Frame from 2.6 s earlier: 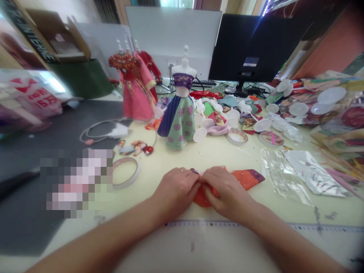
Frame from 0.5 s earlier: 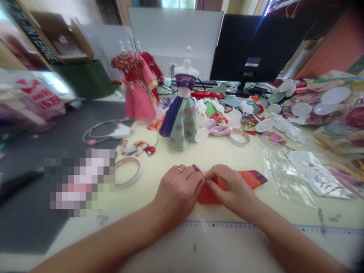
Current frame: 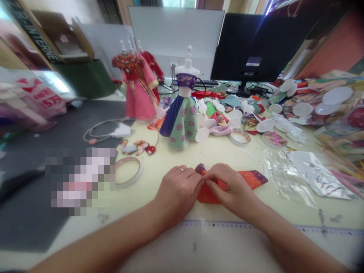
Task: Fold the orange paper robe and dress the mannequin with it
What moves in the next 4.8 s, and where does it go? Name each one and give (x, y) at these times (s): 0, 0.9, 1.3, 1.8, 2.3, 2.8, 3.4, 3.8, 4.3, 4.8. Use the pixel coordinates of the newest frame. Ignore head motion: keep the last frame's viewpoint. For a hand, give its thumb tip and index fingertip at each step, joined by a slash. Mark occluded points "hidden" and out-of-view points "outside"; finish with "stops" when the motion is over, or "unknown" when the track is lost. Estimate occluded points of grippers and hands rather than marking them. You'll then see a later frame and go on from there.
left hand: (203, 180)/(200, 184) (199, 181)/(202, 187) (200, 179)/(203, 188) (199, 183)/(201, 188) (199, 186)/(202, 190) (200, 187)/(203, 190) (200, 185)/(202, 186) (199, 186)/(205, 189) stops

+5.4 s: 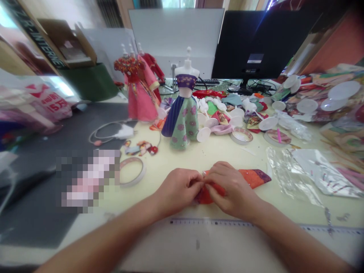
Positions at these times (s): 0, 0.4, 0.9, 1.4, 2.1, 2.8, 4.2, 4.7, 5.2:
right hand: (211, 184)/(204, 187) (213, 183)/(206, 187) (213, 180)/(214, 188) (214, 180)/(208, 182) (214, 181)/(212, 185) (216, 184)/(213, 186) (212, 180)/(209, 183) stops

